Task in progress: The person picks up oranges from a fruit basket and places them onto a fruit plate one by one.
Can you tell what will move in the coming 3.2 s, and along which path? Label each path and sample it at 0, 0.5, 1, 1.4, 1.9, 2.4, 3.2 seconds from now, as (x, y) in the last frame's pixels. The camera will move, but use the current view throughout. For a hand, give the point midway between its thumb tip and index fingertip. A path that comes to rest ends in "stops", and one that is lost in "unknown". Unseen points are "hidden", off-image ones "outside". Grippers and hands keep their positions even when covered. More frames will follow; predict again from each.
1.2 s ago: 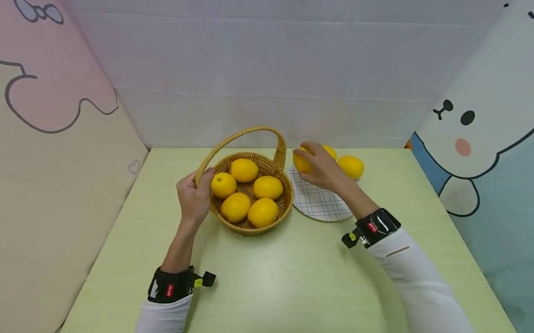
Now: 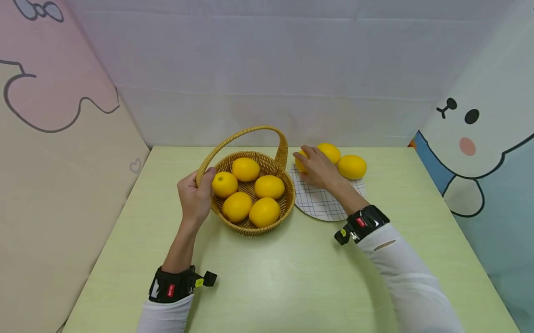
right hand: (296, 164) (295, 163) (296, 160) (301, 163) (307, 174) (298, 181) (267, 187)

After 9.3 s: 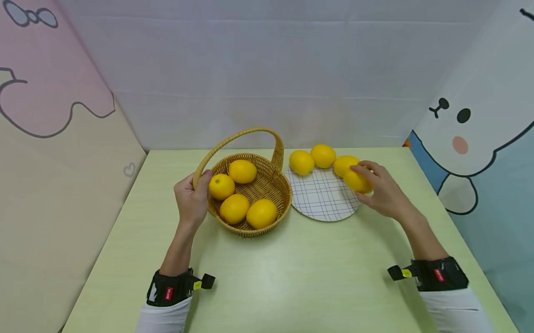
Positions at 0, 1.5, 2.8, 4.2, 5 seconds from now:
yellow citrus fruit: (359, 179) (351, 187) stops
right hand: (354, 183) (346, 190) (346, 181) (269, 202) (246, 209)

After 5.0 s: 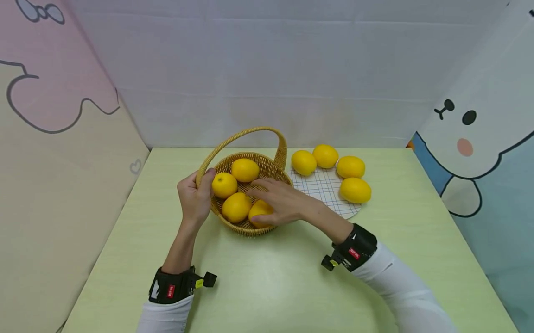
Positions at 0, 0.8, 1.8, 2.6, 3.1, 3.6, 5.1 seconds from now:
yellow citrus fruit: (263, 213) (263, 213) (262, 210) (256, 193) (266, 188) (303, 175) (328, 173)
right hand: (248, 207) (252, 213) (253, 209) (250, 193) (260, 187) (297, 175) (320, 174)

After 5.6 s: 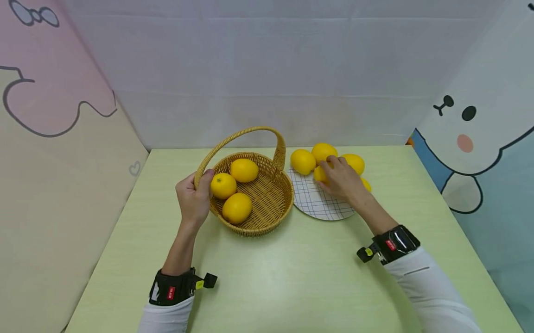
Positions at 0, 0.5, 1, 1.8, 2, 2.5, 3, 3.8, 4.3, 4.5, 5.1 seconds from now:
right hand: (319, 173) (320, 172) (320, 167) (310, 175) (300, 180) (271, 191) (245, 199) (231, 212) stops

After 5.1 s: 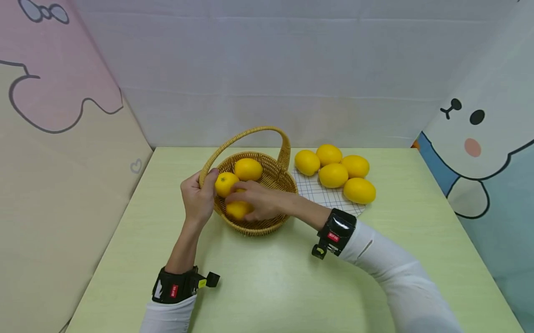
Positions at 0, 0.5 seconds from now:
yellow citrus fruit: (239, 206) (248, 197)
right hand: (235, 212) (242, 203)

